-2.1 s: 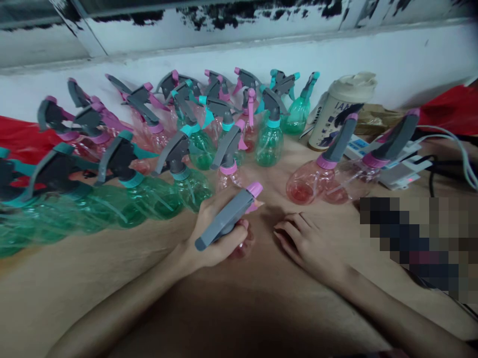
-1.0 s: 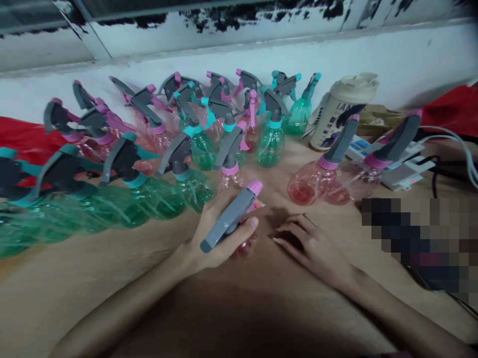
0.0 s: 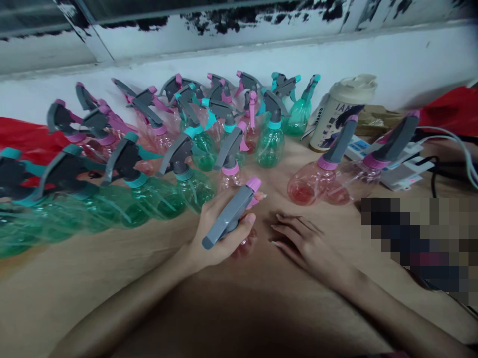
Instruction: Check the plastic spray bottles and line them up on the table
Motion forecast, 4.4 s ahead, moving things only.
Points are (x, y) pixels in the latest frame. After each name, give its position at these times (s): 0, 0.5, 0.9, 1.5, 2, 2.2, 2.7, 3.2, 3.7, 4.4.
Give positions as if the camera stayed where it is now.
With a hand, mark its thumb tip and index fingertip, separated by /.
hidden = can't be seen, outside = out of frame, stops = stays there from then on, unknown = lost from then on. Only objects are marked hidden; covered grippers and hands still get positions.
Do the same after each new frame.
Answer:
pink spray bottle with grey trigger head: (238, 223) (238, 222) (240, 221) (238, 224) (247, 230) (274, 223) (275, 179) (269, 172) stops
pink spray bottle with grey trigger head: (320, 169) (320, 169) (320, 169) (320, 169) (320, 169) (320, 169) (320, 169) (320, 169) (320, 169) (325, 197)
left hand: (250, 216)/(263, 202) (252, 215)/(258, 208) (252, 213)/(256, 216) (259, 217)/(263, 195) (272, 247)/(261, 186) (249, 245)/(245, 206) (229, 239)/(233, 237) (230, 238)/(233, 239) (230, 236)/(232, 237) (259, 245)/(261, 244)
right hand: (279, 243)/(274, 228) (279, 244)/(273, 227) (279, 245)/(273, 228) (266, 265)/(266, 228) (240, 267)/(248, 226) (267, 247)/(275, 213) (270, 201)/(286, 178) (268, 192)/(283, 167) (326, 195)/(337, 179) (307, 213)/(324, 188)

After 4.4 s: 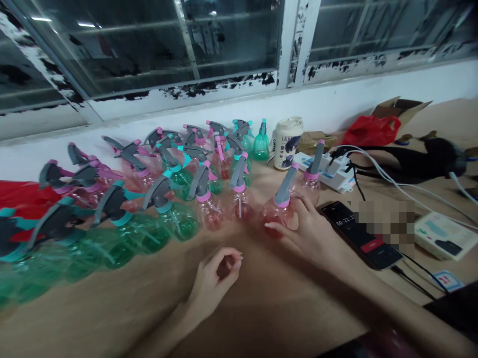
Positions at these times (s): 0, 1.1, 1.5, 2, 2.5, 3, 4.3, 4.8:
pink spray bottle with grey trigger head: (279, 209) (217, 271) (218, 269) (216, 267) (216, 266) stops
left hand: (237, 261)/(240, 260) (228, 259)/(239, 252) (226, 259)/(235, 254) (229, 257)/(237, 251) (232, 258)/(239, 249) (230, 258)/(239, 245) (234, 255)/(238, 241) (233, 252)/(237, 246)
right hand: (271, 224)/(283, 202) (263, 265)/(260, 239) (252, 277)/(245, 246) (253, 271)/(247, 245) (255, 267)/(247, 247) stops

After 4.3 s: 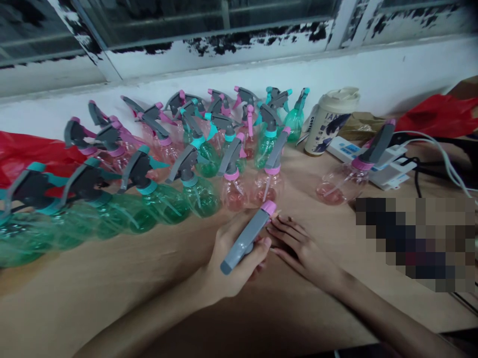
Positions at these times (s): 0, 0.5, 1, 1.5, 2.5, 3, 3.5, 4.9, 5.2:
pink spray bottle with grey trigger head: (252, 248) (252, 248) (252, 246) (252, 244) (252, 248) (253, 243) (252, 245) (291, 246) (324, 246)
left hand: (267, 240)/(273, 226) (267, 237)/(273, 231) (265, 235)/(275, 228) (265, 233)/(272, 224) (269, 237)/(270, 245) (267, 234)/(277, 220) (269, 237)/(273, 224) (318, 256)/(309, 220) (350, 278)/(328, 203)
right hand: (276, 252)/(267, 228) (276, 251)/(268, 231) (276, 252)/(268, 231) (276, 251)/(268, 230) (276, 252)/(268, 232) (276, 253)/(268, 230) (276, 253)/(268, 231) (274, 284)/(281, 238) (311, 280)/(313, 239)

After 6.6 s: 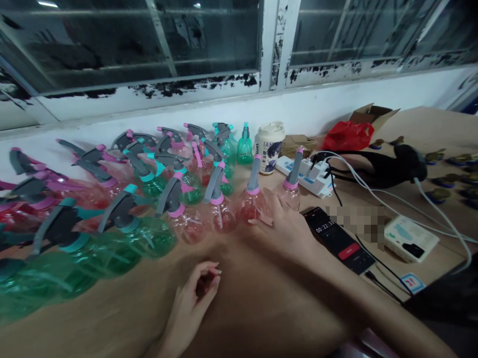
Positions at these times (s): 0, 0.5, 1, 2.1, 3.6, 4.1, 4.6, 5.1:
pink spray bottle with grey trigger head: (290, 190) (290, 190) (291, 202) (297, 245) (214, 304) (215, 297) (216, 290) (216, 290)
left hand: (215, 277)/(216, 270) (219, 273)/(219, 268) (239, 273)/(239, 269) (258, 201)/(240, 191) (226, 297)/(241, 288) unknown
right hand: (256, 218)/(264, 192) (298, 202)/(304, 186) (286, 212)/(294, 198) (283, 264)/(304, 244) outside/(231, 294) (254, 264)/(255, 252) (251, 267)/(254, 256) (253, 263)/(255, 254)

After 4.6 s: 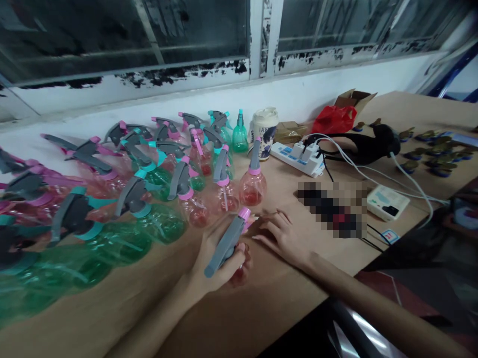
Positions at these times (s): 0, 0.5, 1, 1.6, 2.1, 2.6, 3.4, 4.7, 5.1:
left hand: (240, 244)/(246, 242) (241, 244)/(253, 234) (242, 244)/(253, 233) (242, 244)/(256, 229) (243, 246)/(258, 231) (244, 245)/(258, 226) (244, 246)/(258, 228) (245, 244)/(253, 217) (244, 244)/(251, 217)
right hand: (258, 239)/(259, 231) (259, 236)/(260, 229) (259, 236)/(261, 231) (259, 237)/(260, 231) (259, 238)/(260, 227) (262, 236)/(262, 232) (260, 237)/(264, 234) (259, 239)/(259, 221) (259, 239)/(258, 221)

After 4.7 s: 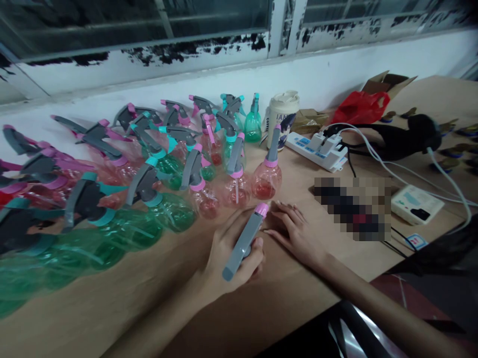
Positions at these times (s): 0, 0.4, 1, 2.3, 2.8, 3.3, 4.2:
left hand: (260, 241)/(271, 213) (259, 241)/(269, 213) (260, 241)/(270, 238) (254, 241)/(270, 219) (253, 241)/(259, 235) unknown

